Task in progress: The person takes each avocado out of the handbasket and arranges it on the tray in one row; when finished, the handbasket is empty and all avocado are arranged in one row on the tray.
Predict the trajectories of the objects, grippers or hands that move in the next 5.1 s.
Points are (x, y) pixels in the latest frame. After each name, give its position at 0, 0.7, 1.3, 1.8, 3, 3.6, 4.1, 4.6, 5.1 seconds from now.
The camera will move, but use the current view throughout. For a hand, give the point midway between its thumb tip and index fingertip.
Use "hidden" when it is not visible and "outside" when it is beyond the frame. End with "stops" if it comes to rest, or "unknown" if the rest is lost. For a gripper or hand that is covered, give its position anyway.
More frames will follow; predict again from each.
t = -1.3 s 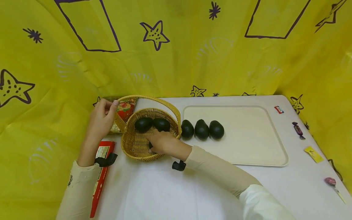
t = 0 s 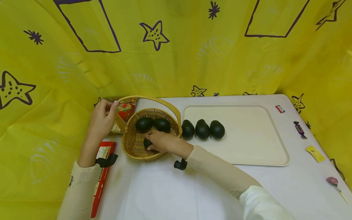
dark green avocado: (150, 143) (151, 141) (155, 135) (176, 136) (235, 128) (232, 130) stops
right hand: (149, 143) (152, 141) (158, 136) (181, 138) (240, 129) (236, 130) (236, 131) (237, 130) (210, 132)

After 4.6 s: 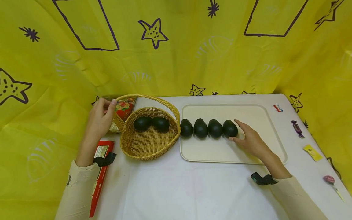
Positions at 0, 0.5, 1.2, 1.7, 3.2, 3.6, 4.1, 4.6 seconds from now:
right hand: (235, 129) (209, 131) (155, 143) (147, 135) (156, 125) (156, 126) stops

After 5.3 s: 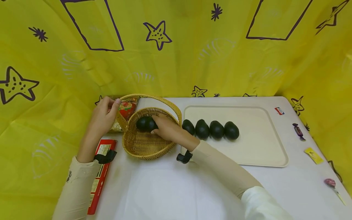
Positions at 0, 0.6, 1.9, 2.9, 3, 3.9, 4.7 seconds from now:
dark green avocado: (152, 125) (159, 134) (250, 125) (247, 130) stops
right hand: (154, 124) (163, 134) (256, 125) (252, 131) (251, 131) (252, 131) (225, 125)

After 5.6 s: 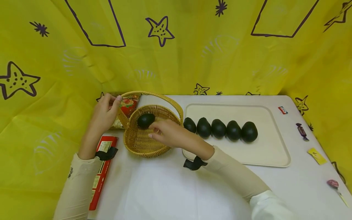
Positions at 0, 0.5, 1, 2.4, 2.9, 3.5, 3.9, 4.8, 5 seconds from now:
dark green avocado: (146, 120) (145, 121) (144, 121) (142, 122) (143, 121) (144, 122) (145, 122) (149, 121) (151, 126)
right hand: (151, 133) (147, 124) (146, 121) (146, 123) (146, 124) (148, 124) (148, 124) (151, 121) (154, 125)

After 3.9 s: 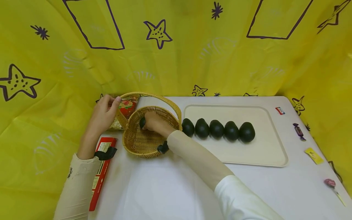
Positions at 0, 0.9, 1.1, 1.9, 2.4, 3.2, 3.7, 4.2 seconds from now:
dark green avocado: (144, 123) (147, 122) (150, 126) (203, 131) (251, 125) (265, 134) (263, 131) (262, 132)
right hand: (147, 125) (150, 122) (153, 126) (210, 133) (258, 127) (271, 133) (267, 132) (267, 132)

